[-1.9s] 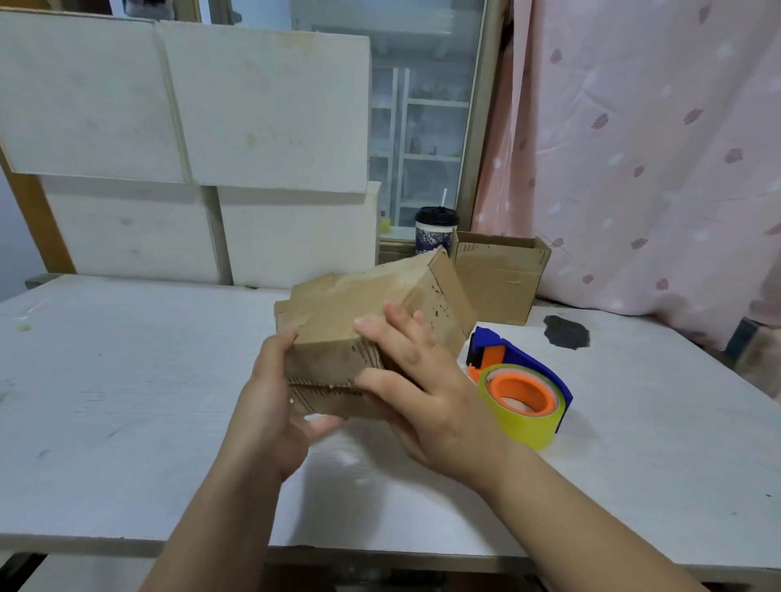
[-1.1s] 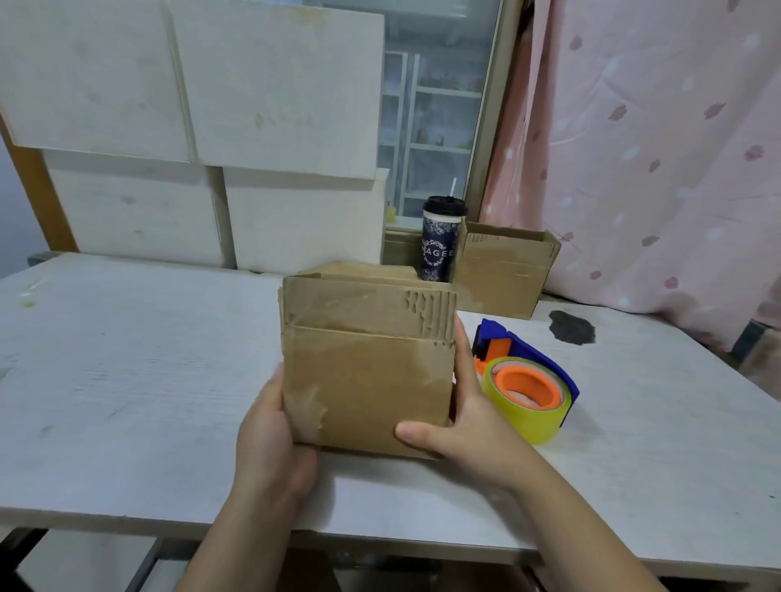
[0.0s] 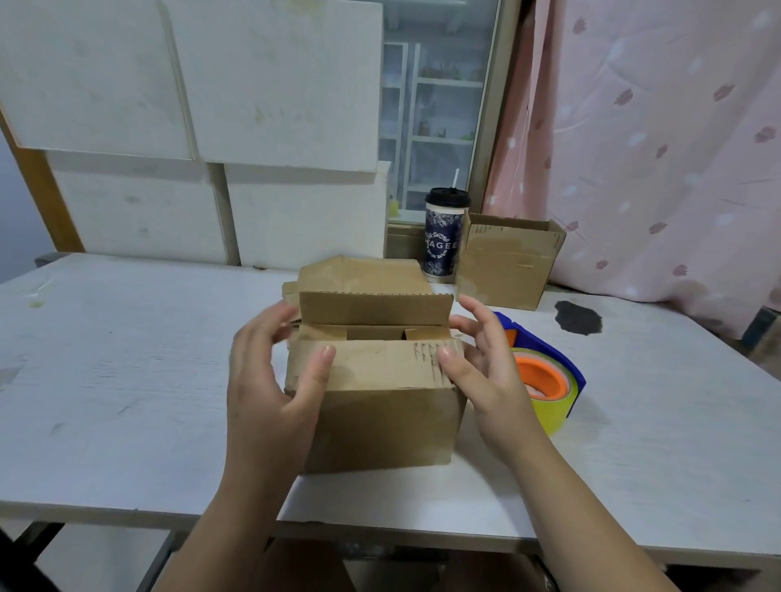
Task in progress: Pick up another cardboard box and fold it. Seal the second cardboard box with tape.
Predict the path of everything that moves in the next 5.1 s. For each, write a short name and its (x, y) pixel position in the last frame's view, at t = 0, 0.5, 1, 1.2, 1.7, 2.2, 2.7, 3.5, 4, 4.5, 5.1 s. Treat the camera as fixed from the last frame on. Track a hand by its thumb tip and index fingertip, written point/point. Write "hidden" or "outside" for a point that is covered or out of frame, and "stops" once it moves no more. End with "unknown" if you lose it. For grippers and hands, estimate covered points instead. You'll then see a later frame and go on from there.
small brown cardboard box: (376, 385) (379, 388) (381, 389) (380, 388) (381, 387) (388, 386) (393, 386) (385, 390) stops
blue and orange tape dispenser with yellow roll: (537, 376) (537, 376) (524, 375) (525, 370) (528, 367) (485, 294) (455, 264) (424, 269) (374, 265) (367, 264) (364, 268)
left hand: (322, 347)/(301, 304) (401, 351)/(370, 338) (401, 353)/(370, 338) (400, 353)/(369, 341) (395, 358)/(368, 348) (401, 361)/(383, 362) (378, 309)/(384, 334) (347, 270)/(353, 279) (287, 309)/(297, 326) (273, 320)/(285, 323) (302, 345)/(311, 348)
right hand: (435, 354)/(448, 295) (425, 343)/(425, 344) (543, 369)/(533, 344) (531, 374)/(544, 370) (538, 386)/(543, 390) (488, 322)/(491, 311) (449, 285)/(462, 253) (422, 311)/(449, 236) (387, 300)/(398, 238) (388, 295)/(394, 224) (390, 305)/(399, 225)

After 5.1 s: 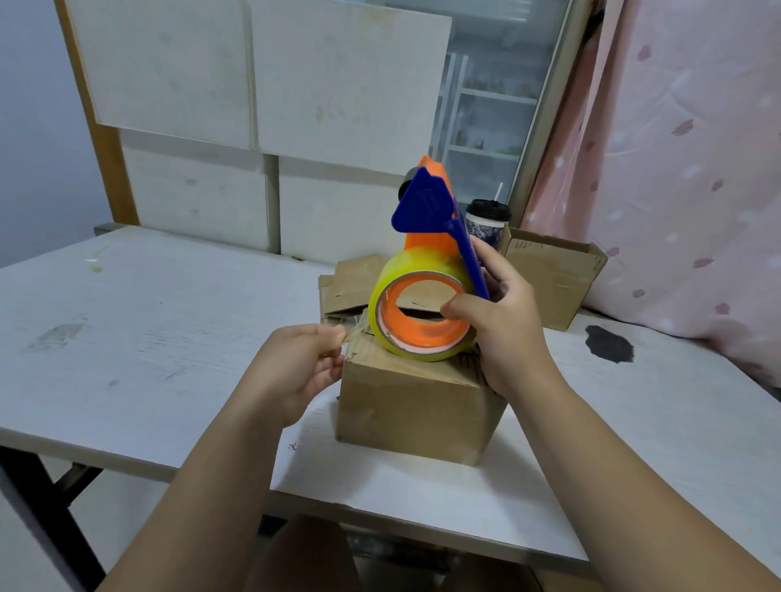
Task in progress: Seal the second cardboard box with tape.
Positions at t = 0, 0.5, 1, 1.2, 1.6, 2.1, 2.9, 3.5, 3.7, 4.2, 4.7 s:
small brown cardboard box: (419, 391) (419, 391) (419, 391) (417, 390) (419, 392) (417, 392) (433, 395) (439, 397) (442, 397) (450, 401) (452, 400)
blue and orange tape dispenser with yellow roll: (427, 269) (423, 269) (420, 270) (418, 270) (418, 270) (416, 270) (440, 281) (476, 278) (472, 281) (500, 293) (525, 289)
left hand: (343, 336)/(350, 339) (322, 319)/(329, 327) (345, 322)/(342, 356) (342, 321)/(346, 360) (314, 328)/(326, 313) (380, 337)/(381, 303) (376, 335)/(392, 315) (457, 382)/(401, 297) (461, 382)/(403, 297) (468, 387)/(411, 299) (467, 386)/(412, 299)
right hand: (437, 307)/(456, 232) (433, 304)/(447, 232) (433, 302)/(446, 230) (433, 304)/(439, 230) (431, 300)/(446, 231) (418, 298)/(442, 233) (476, 297)/(452, 222) (490, 310)/(490, 256) (498, 308)/(483, 241) (532, 314)/(509, 252) (558, 316)/(536, 245)

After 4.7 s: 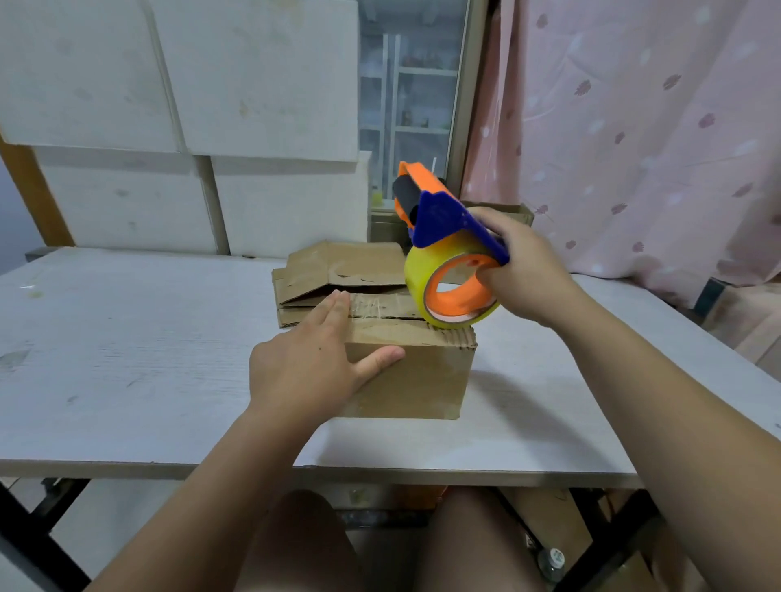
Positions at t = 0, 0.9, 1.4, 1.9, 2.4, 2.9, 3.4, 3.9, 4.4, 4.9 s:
small brown cardboard box: (394, 356) (396, 356) (396, 355) (393, 354) (397, 354) (397, 355) (367, 353) (328, 354) (307, 353) (288, 349)
blue and orange tape dispenser with yellow roll: (448, 250) (509, 253) (514, 271) (516, 277) (521, 298) (517, 324) (482, 326) (460, 322) (453, 328) (458, 348)
left hand: (403, 341)/(350, 274) (403, 340)/(349, 273) (405, 341)/(351, 274) (398, 340)/(348, 275) (402, 342)/(352, 276) (405, 340)/(351, 276) (472, 366)/(422, 285) (410, 355)/(384, 318) (377, 340)/(362, 316) (356, 340)/(344, 312)
right hand: (479, 269)/(451, 209) (512, 295)/(519, 246) (532, 305)/(521, 260) (549, 304)/(534, 261) (540, 328)/(532, 288) (516, 356)/(520, 317) (480, 353)/(501, 294) (472, 343)/(478, 289) (484, 333)/(462, 290) (487, 345)/(455, 297)

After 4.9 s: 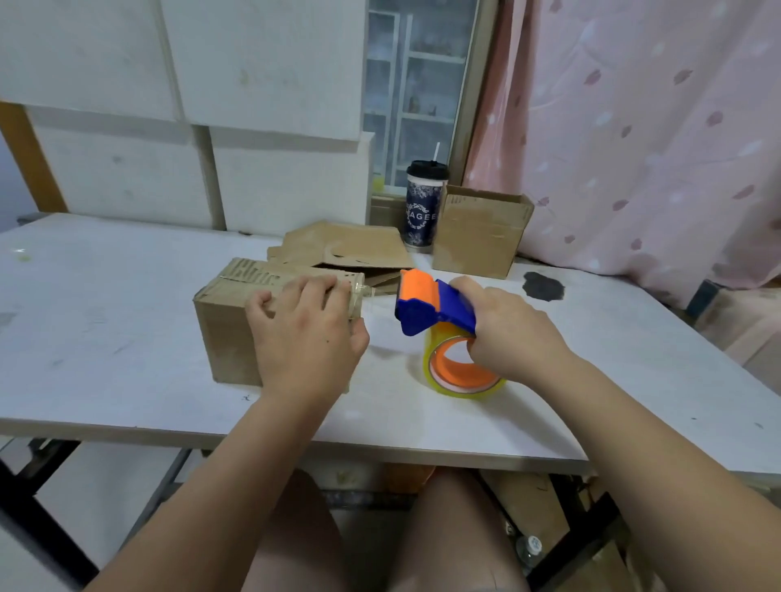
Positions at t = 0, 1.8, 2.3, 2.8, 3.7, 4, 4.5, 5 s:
small brown cardboard box: (278, 323) (314, 308) (316, 309) (315, 308) (316, 312) (358, 329) (365, 305) (369, 309)
blue and orange tape dispenser with yellow roll: (449, 332) (456, 366) (469, 353) (484, 339) (462, 325) (477, 298) (477, 246) (464, 200)
left hand: (347, 318)/(336, 289) (391, 365)/(368, 344) (389, 318)/(371, 341) (381, 339)/(396, 309) (382, 334)/(396, 302) (383, 320)/(401, 308) (336, 304)/(369, 262) (438, 189)/(437, 208)
right hand: (478, 330)/(449, 281) (474, 357)/(450, 366) unknown

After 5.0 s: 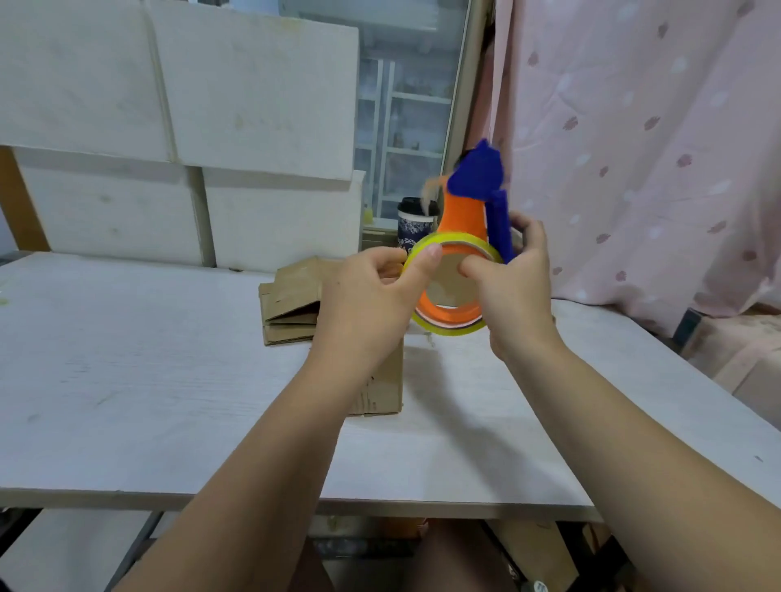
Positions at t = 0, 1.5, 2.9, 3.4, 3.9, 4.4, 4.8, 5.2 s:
blue and orange tape dispenser with yellow roll: (461, 244) (402, 262) (416, 269) (433, 270) (426, 270) (424, 269) (419, 267) (411, 265)
left hand: (439, 238)/(436, 254) (304, 328)/(313, 324) (303, 339)/(324, 350) (302, 324)/(320, 342) (311, 337)/(323, 365) (306, 368)/(303, 322) (371, 357)/(325, 302) (345, 342)/(340, 320)
right hand: (451, 251)/(492, 208) (400, 284)/(414, 243) (419, 305)/(424, 265) (424, 307)/(430, 275) (424, 308)/(431, 270) (421, 298)/(433, 265) (417, 295)/(427, 270) (407, 296)/(420, 261)

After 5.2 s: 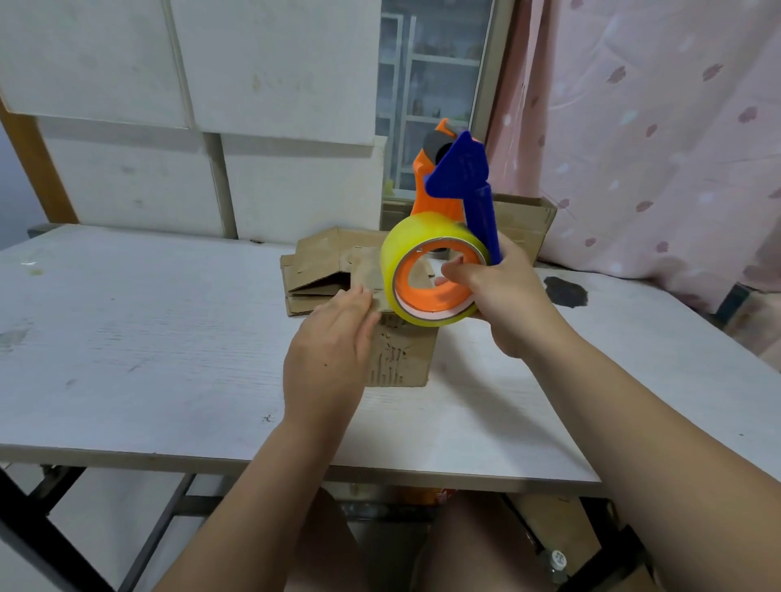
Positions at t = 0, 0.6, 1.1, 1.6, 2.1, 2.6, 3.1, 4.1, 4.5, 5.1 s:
small brown cardboard box: (390, 320) (394, 317) (397, 316) (397, 316) (395, 317) (392, 312) (388, 311) (391, 312) (371, 315) (345, 317)
blue and orange tape dispenser with yellow roll: (441, 232) (442, 241) (462, 253) (483, 281) (484, 295) (485, 294) (482, 296) (479, 302) (486, 320) (480, 339)
left hand: (371, 312)/(365, 290) (372, 321)/(367, 298) (370, 331)/(366, 300) (379, 317)/(371, 298) (385, 316)/(373, 294) (404, 341)/(401, 322) (422, 333)/(413, 318) (440, 303)/(418, 298) (412, 334)/(396, 322) (384, 324)/(370, 316)
right hand: (436, 265)/(451, 227) (469, 260)/(448, 220) (500, 259)/(473, 225) (511, 293)/(489, 265) (499, 327)/(480, 288) (480, 312)/(492, 266) (480, 311)/(487, 262) (508, 309)/(487, 272) (512, 325)/(490, 288) (504, 332)/(476, 302)

